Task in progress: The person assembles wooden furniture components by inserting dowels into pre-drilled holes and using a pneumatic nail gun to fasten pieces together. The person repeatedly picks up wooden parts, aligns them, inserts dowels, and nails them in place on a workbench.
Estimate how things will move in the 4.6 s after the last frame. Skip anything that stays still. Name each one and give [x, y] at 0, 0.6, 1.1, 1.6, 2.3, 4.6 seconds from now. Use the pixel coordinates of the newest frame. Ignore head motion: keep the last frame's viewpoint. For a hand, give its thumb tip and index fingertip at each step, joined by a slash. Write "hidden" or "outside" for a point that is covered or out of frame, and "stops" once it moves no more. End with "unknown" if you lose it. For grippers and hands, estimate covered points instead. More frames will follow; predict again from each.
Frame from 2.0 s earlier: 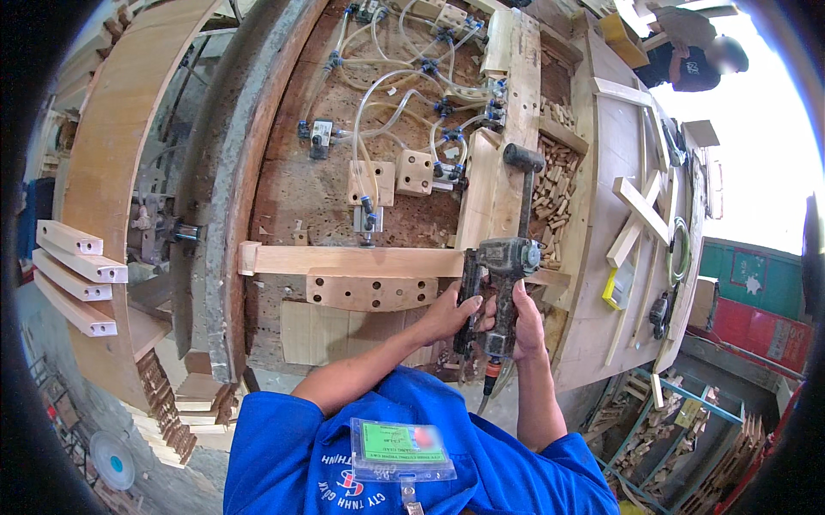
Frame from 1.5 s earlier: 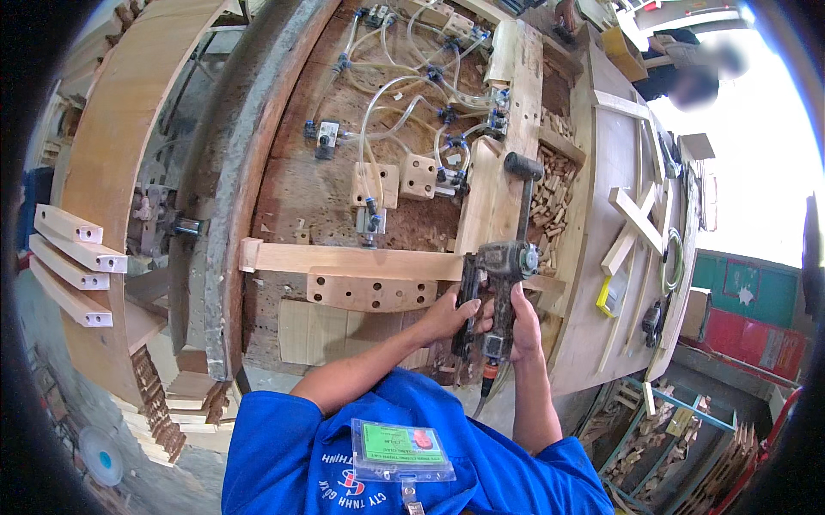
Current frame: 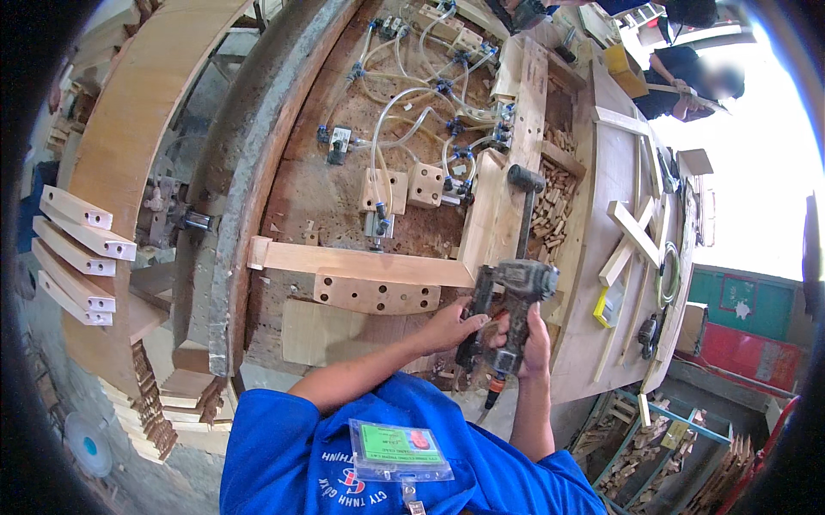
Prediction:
pneumatic nail gun: [512, 306] [597, 349] [581, 360] stops
L-shaped wooden assembly: [415, 270] [415, 270] [415, 270] [418, 263] [416, 263] [635, 213]
left hand: [485, 316]/[481, 301] [363, 159]/[353, 133] [340, 155]/[336, 143] [347, 247]/[330, 245] [354, 251]/[324, 244] [374, 273]/[372, 259]
right hand: [538, 304]/[510, 314] [592, 347]/[601, 347] [529, 355]/[546, 350] [516, 356]/[525, 357] [514, 353]/[523, 354] [609, 234]/[611, 246]

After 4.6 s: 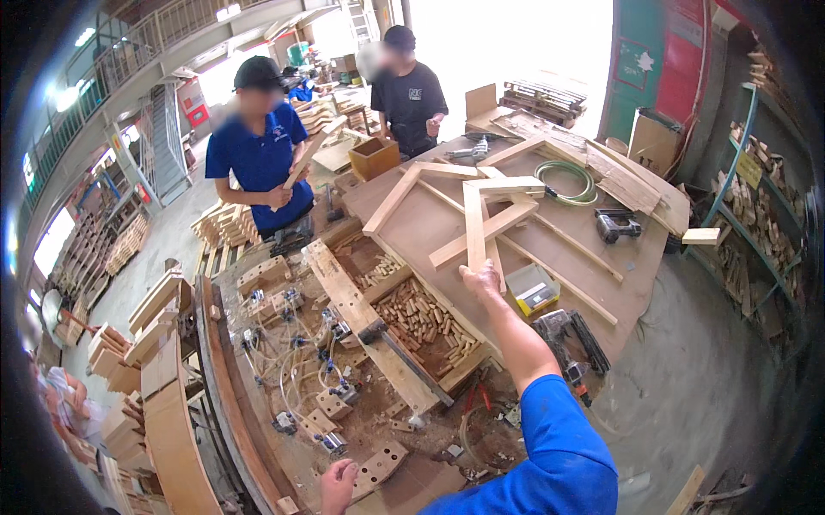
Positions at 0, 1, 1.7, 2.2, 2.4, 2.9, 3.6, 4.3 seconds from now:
L-shaped wooden assembly: [474, 219] [470, 238] [480, 233] stops
long mitred wooden piece with drilled holes: hidden outside outside outside outside outside [403, 513] outside
short mitred wooden piece with drilled holes: hidden outside outside outside outside [390, 510] [404, 477] [400, 478]
small wooden dowel: hidden hidden hidden hidden hidden hidden [432, 453] [426, 469]
left hand: [352, 466]/[349, 459] [347, 496]/[342, 489] outside outside outside outside [423, 505]/[405, 484] [426, 503]/[407, 483]
right hand: [463, 270]/[484, 266] [418, 300]/[428, 278] [439, 386]/[444, 371] [460, 404]/[462, 389] [456, 404]/[460, 391] [460, 343]/[460, 339] [439, 446]/[434, 443] [434, 470]/[431, 467]

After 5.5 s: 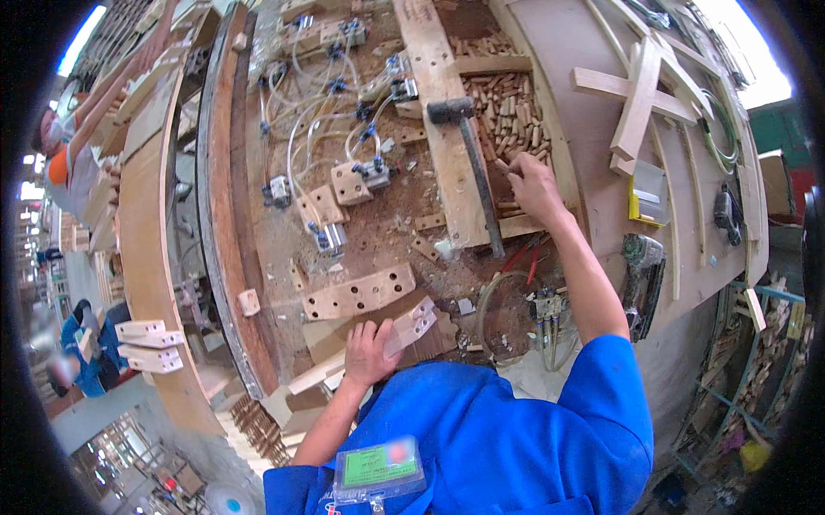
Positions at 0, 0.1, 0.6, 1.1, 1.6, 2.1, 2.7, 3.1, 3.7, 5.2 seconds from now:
long mitred wooden piece with drilled holes: [365, 354] [366, 358] [361, 353] [363, 355] [368, 345] [339, 337] [283, 361] [287, 363] [290, 367] [294, 391]
short mitred wooden piece with drilled holes: [400, 322] [402, 324] [400, 321] [401, 323] [408, 334] [401, 339] [352, 383] [340, 406] [329, 404] [383, 425]
small wooden dowel: [501, 166] [485, 200] [427, 307] [423, 315] hidden hidden [316, 378] hidden hidden hidden
left hand: [398, 351]/[390, 322] [398, 352]/[390, 322] [396, 350]/[391, 321] [399, 349]/[392, 321] [408, 351]/[390, 319] [353, 345]/[345, 309] [304, 397]/[255, 345] [294, 406]/[243, 355] [294, 416]/[237, 357] [257, 441]/[278, 370]
right hand: [509, 179]/[508, 172] [496, 213]/[499, 208] [433, 309]/[432, 303] [428, 308]/[433, 306] [407, 358]/[411, 322] [380, 352]/[399, 303] [355, 397]/[359, 362] [352, 419]/[353, 389] [348, 422]/[348, 386] [372, 361]/[340, 375]

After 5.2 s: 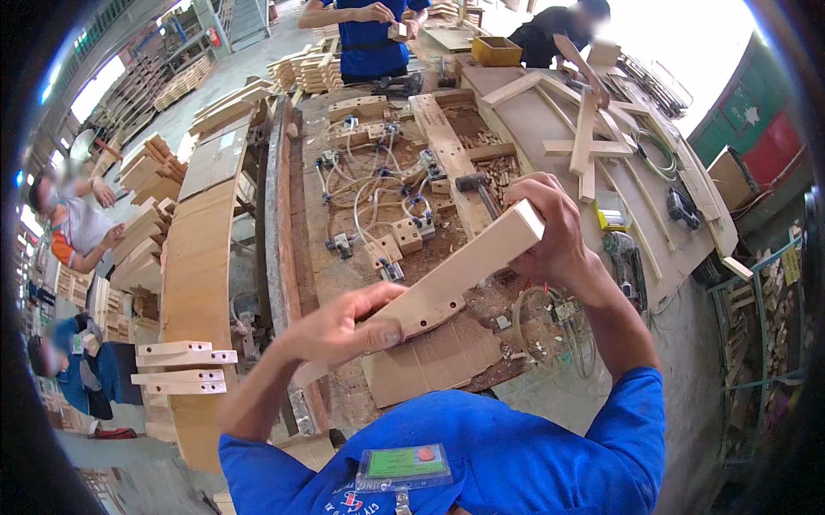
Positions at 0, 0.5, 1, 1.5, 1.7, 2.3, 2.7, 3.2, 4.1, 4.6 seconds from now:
long mitred wooden piece with drilled holes: [432, 294] [397, 305] [403, 316] [412, 313] [411, 316] [407, 315] [404, 309] stops
short mitred wooden piece with drilled holes: [522, 221] [452, 222] [453, 225] [448, 222] [449, 220] [447, 221] [449, 223] stops
left hand: [405, 330]/[415, 287] [422, 308]/[409, 283] [371, 323]/[368, 296] [355, 340]/[363, 313] [354, 340]/[365, 315] [356, 326]/[361, 306] [345, 255]/[339, 248] [343, 258]/[335, 251] [444, 317]/[438, 315] [445, 315]/[437, 314]
right hand: [492, 245]/[505, 191] [513, 301]/[520, 271] [495, 254]/[506, 227] [473, 247]/[492, 215] [460, 250]/[482, 214] [460, 252]/[478, 223] [460, 251]/[479, 222] [491, 255]/[505, 243] [580, 297]/[582, 301] [581, 298]/[583, 301]

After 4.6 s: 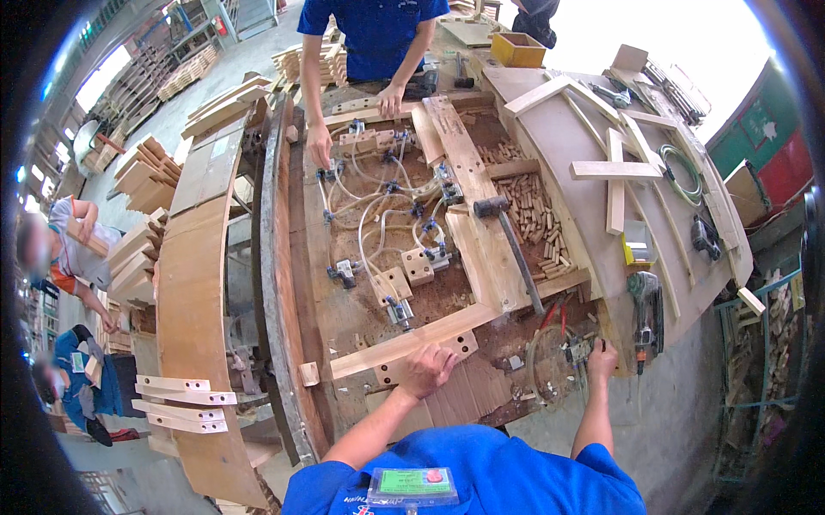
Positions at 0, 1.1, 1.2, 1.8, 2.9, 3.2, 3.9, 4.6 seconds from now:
pneumatic nail gun: [644, 312] [644, 312] [644, 312] [644, 312] [644, 312] [644, 312] [643, 313] [522, 319]
left hand: [456, 356]/[447, 356] [455, 359]/[449, 357] [455, 359]/[448, 357] [455, 358]/[449, 357] [454, 359]/[447, 358] [452, 359]/[446, 357] [504, 355]/[499, 351] [507, 336]/[507, 334]
right hand: [597, 336]/[598, 338] [606, 336]/[606, 337] [606, 336]/[604, 338] [604, 337]/[603, 339] [601, 336]/[603, 336] [615, 333]/[620, 334] [649, 296]/[641, 308] [532, 300]/[516, 327]

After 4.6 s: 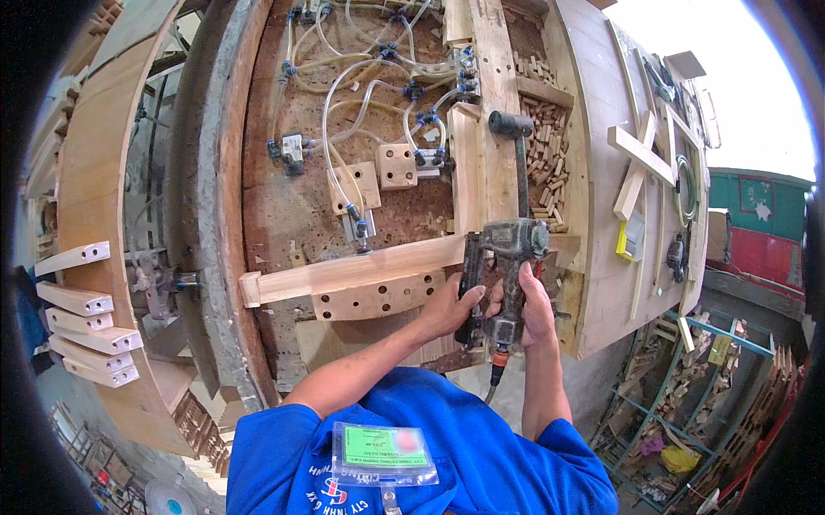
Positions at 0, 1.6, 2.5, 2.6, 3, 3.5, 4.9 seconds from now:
pneumatic nail gun: [505, 273] [518, 287] [607, 308] stops
long mitred wooden piece with drilled holes: [363, 269] [363, 269] [363, 269] [363, 269] [365, 263] [387, 253] [592, 248]
short mitred wooden piece with drilled holes: [467, 171] [467, 171] [467, 171] [467, 171] [469, 180] [468, 183] [695, 155]
left hand: [482, 287]/[479, 280] [481, 299]/[476, 289] [308, 161]/[302, 155] [311, 169]/[302, 158] [326, 264]/[316, 253] [345, 263]/[323, 250] [482, 347]/[474, 302]
right hand: [530, 263]/[502, 287] [540, 275]/[518, 286] [560, 311]/[582, 301] [539, 319]/[559, 309] [541, 312]/[558, 307] [544, 313]/[561, 306] [449, 367]/[468, 317]

